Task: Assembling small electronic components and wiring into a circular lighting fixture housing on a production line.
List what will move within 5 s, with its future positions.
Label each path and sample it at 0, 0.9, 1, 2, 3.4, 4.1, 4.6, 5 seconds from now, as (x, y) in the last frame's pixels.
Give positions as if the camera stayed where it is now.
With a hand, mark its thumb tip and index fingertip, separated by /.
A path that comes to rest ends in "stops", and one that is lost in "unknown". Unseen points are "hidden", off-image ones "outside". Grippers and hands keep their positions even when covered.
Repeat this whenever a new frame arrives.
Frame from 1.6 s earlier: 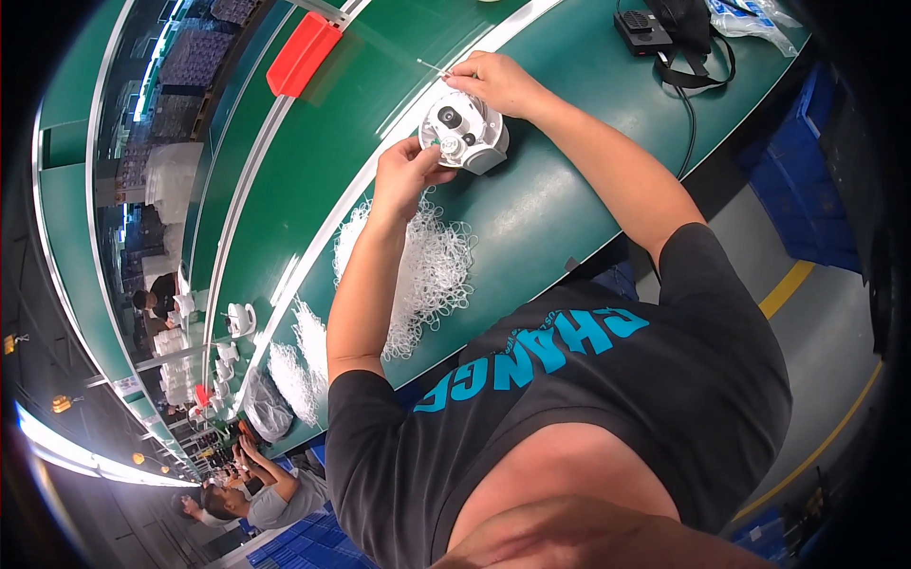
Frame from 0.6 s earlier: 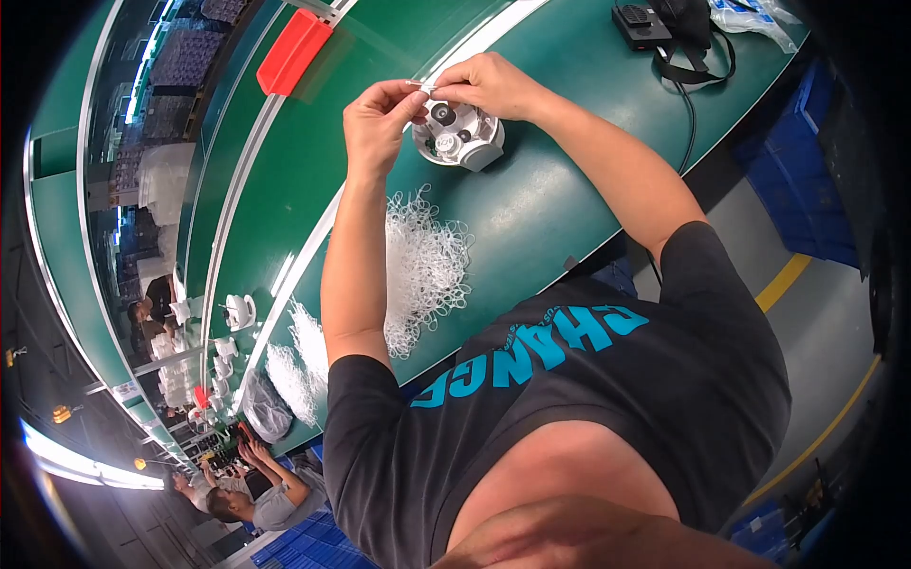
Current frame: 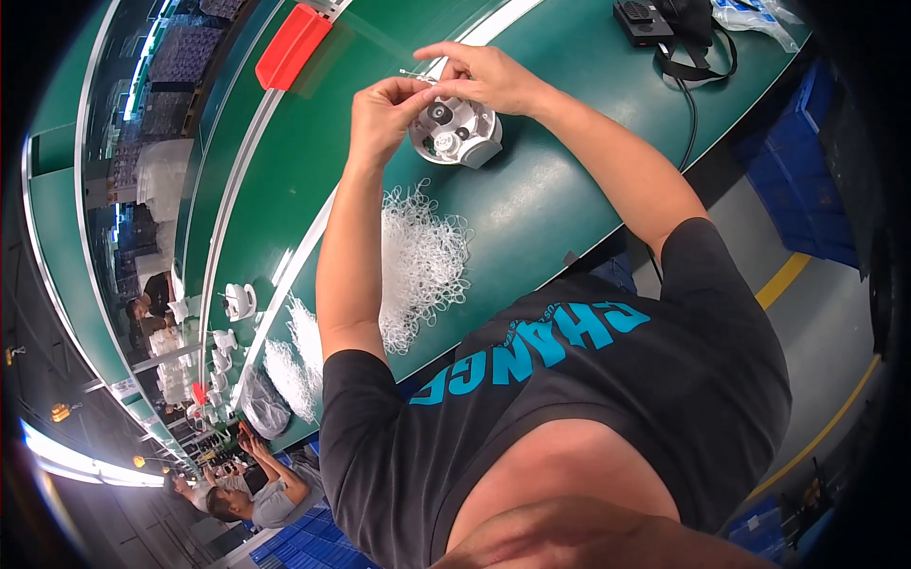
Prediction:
white round fixture housing: (455, 125) (461, 125) (460, 125) (378, 66) hidden (431, 1) stops
white round fixture housing: (239, 300) (239, 300) (239, 300) (239, 300) (239, 300) (239, 300) (239, 300) (193, 296)
left hand: (433, 88)/(429, 88) (424, 109)/(430, 102) (421, 107)/(426, 101) (354, 82)/(365, 81) (402, 176)/(402, 176) (264, 241)/(265, 235) (228, 257)/(231, 257) (256, 224)/(259, 222)
right hand: (435, 89)/(430, 81) (453, 102)/(452, 94) (453, 100)/(453, 92) (474, 49)/(482, 45) (463, 62)/(468, 57) (457, 63)/(462, 59) (454, 65)/(460, 61) (458, 57)/(466, 52)

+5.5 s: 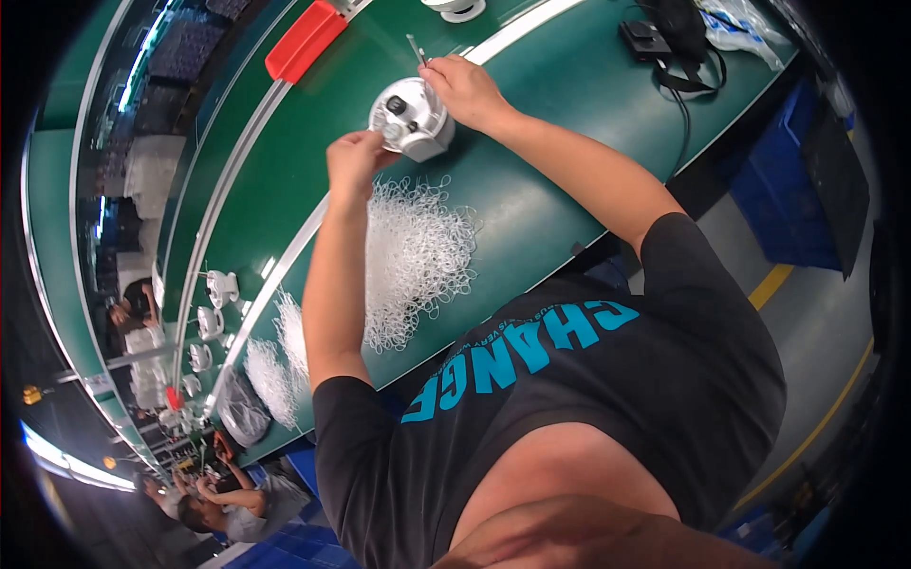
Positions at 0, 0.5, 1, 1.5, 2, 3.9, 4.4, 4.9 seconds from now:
white round fixture housing: (411, 118) (514, 127) (501, 116) (496, 118) (485, 122) (405, 46) stops
small white elastic ring: hidden (417, 113) (430, 70) (450, 77) (452, 84) hidden hidden hidden
left hand: (381, 130)/(386, 134) (410, 113)/(410, 110) (419, 72)/(421, 69) (444, 76)/(441, 74) (453, 91)/(450, 93) (436, 105)/(427, 110) (449, 171)/(444, 162) (337, 151)/(336, 155)
right hand: (421, 74)/(423, 73) (464, 80)/(460, 91) (462, 77)/(455, 87) (462, 80)/(455, 85) (459, 77)/(454, 81) (491, 64)/(494, 64) (476, 64)/(480, 62) (476, 76)/(479, 75)

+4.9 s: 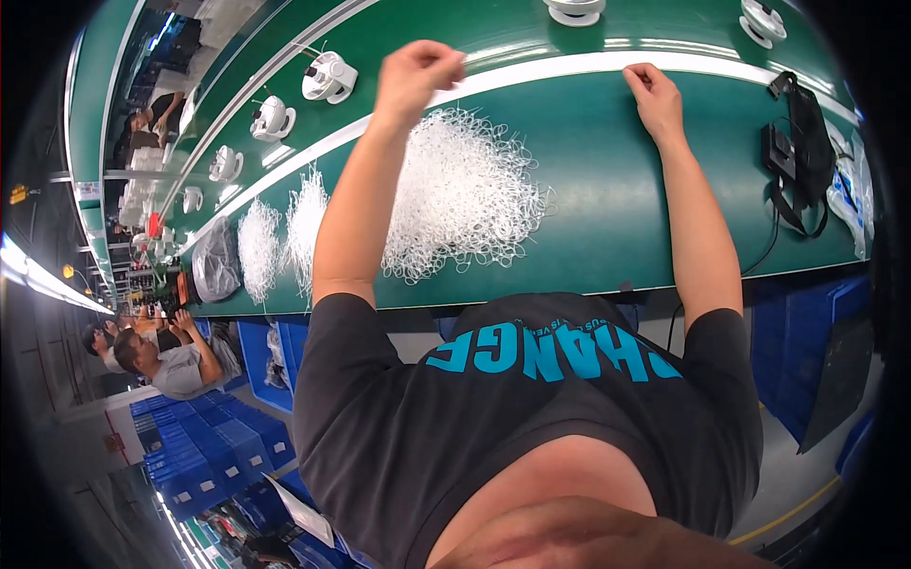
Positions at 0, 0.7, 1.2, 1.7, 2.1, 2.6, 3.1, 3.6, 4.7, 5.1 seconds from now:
white round fixture housing: (329, 77) (359, 50) (596, 97) (617, 120) (617, 124) (617, 121) (616, 122) (619, 120) (610, 122) (602, 125)
small white elastic ring: hidden hidden hidden hidden (590, 41) (618, 63) (619, 67) (620, 67) hidden hidden
left hand: (461, 56)/(455, 59) (346, 62)/(348, 65) (576, 96)/(577, 97) (578, 105)/(571, 107) (589, 47)/(586, 44) (616, 56)/(614, 50) (617, 68)/(611, 59) (615, 70)/(608, 65) (596, 91)/(601, 83) (587, 76)/(581, 70)
right hand: (627, 70)/(628, 70) (646, 69)/(645, 67) (631, 57)/(622, 57) (637, 66)/(626, 69) (630, 72)/(623, 76) (631, 71)/(625, 70) (634, 73)/(628, 73) (626, 75)/(621, 62) (617, 92)/(619, 84) (618, 92)/(619, 80)

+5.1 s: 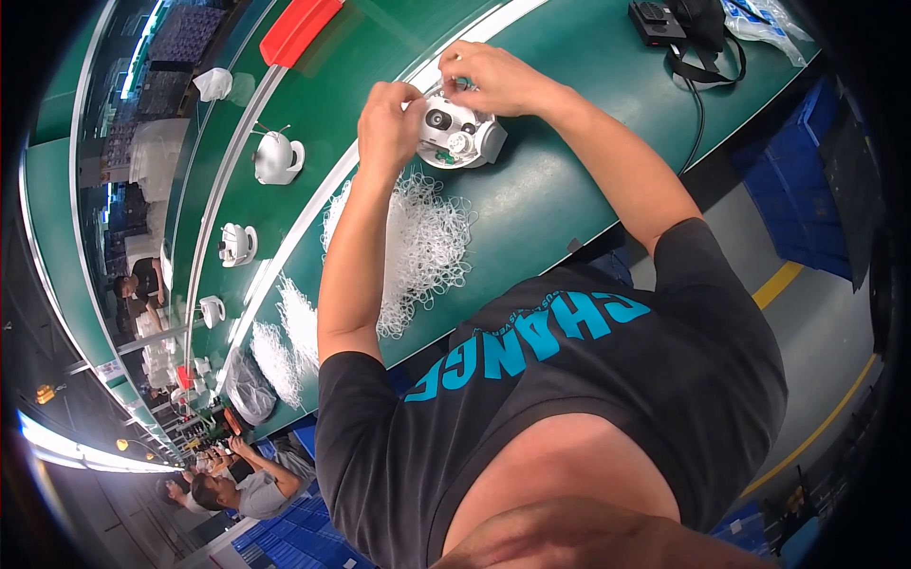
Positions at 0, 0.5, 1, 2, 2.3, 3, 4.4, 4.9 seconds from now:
white round fixture housing: (457, 131) (415, 46) (384, 52) (384, 52) (384, 52) (384, 52) hidden hidden
white round fixture housing: (278, 158) (278, 158) (278, 158) (278, 158) (278, 158) (278, 158) (489, 65) (503, 76)
small white elastic ring: hidden hidden hidden (425, 166) (395, 143) hidden hidden (396, 54)
left hand: (419, 99)/(413, 96) (385, 55)/(395, 64) (412, 122)/(399, 123) (416, 156)/(416, 156) (390, 139)/(389, 136) (277, 109)/(278, 113) (437, 82)/(435, 94) (398, 60)/(394, 56)
right hand: (451, 93)/(448, 81) (479, 38)/(486, 38) (480, 45)/(488, 42) (478, 48)/(487, 45) (471, 47)/(481, 44) (476, 42)/(482, 42) (472, 16)/(473, 22) (459, 37)/(452, 42)

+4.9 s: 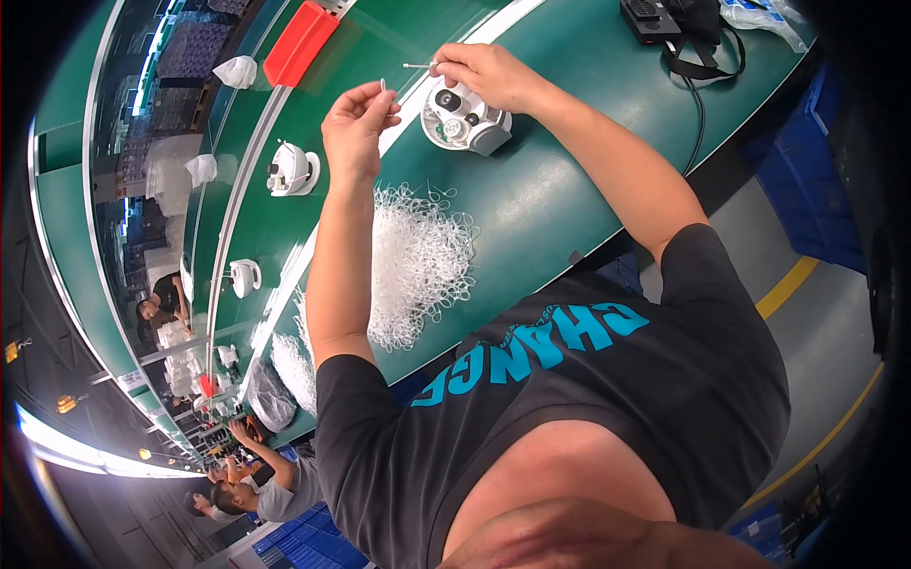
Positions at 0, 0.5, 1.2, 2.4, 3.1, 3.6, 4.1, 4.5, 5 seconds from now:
white round fixture housing: (465, 115) (454, 111) (452, 123) (445, 128) (384, 34) (398, 23) (398, 23) (398, 23) hidden
white round fixture housing: (292, 169) (292, 169) (292, 169) (292, 169) (292, 169) (339, 91) (341, 98) (399, 115) (430, 147)
small white elastic ring: (383, 85) (427, 69) hidden hidden hidden hidden hidden hidden hidden
left hand: (385, 92)/(382, 88) (428, 75)/(423, 69) (443, 83)/(440, 82) (427, 95)/(418, 92) (382, 43)/(391, 49) (310, 84)/(323, 93) (363, 114)/(365, 96) (408, 127)/(410, 108) (433, 150)/(443, 141)
right hand: (439, 66)/(435, 70) (439, 71)/(433, 73) (446, 58)/(444, 60) (458, 86)/(459, 79) (470, 32)/(479, 33) (475, 49)/(485, 51) (430, 81)/(436, 81) (434, 69)/(438, 66) (437, 83)/(436, 80)

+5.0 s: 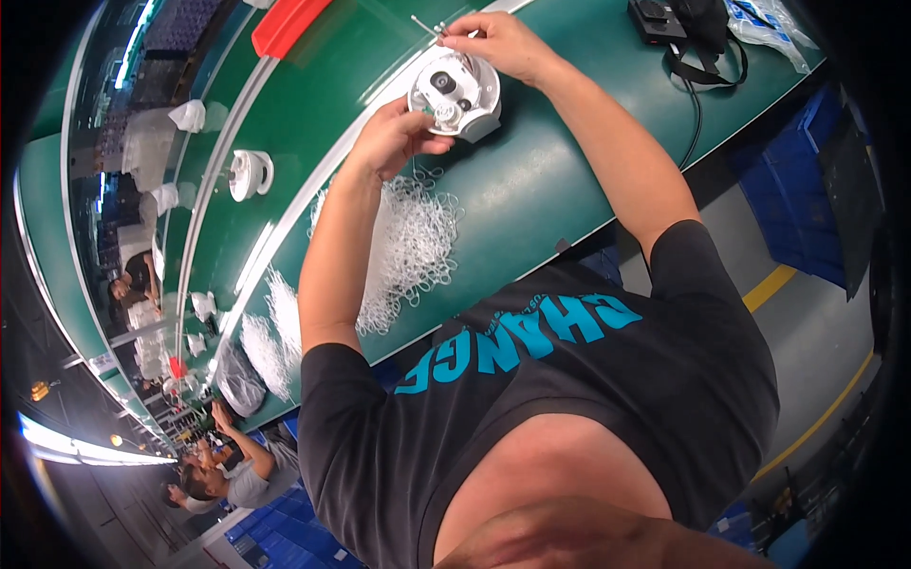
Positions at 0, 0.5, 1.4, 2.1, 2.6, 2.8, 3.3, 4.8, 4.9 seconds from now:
white round fixture housing: (454, 94) (450, 98) (467, 80) (463, 81) (470, 81) (471, 85) (459, 91) hidden hidden
small white elastic ring: hidden (434, 168) (406, 25) (437, 39) hidden hidden hidden hidden hidden
left hand: (431, 114)/(441, 107) (429, 166)/(425, 154) (408, 29)/(403, 21) (438, 49)/(434, 48) (440, 63)/(445, 54) (437, 65)/(441, 56) (423, 62)/(413, 55) (436, 143)/(426, 130) (434, 126)/(423, 122)
right hand: (445, 43)/(442, 41) (452, 37)/(444, 40) (449, 36)/(440, 39) (443, 42)/(434, 31) (463, 16)/(459, 29) (455, 45)/(460, 41) (460, 56)/(458, 47) (494, 23)/(499, 22) (491, 24)/(496, 21)

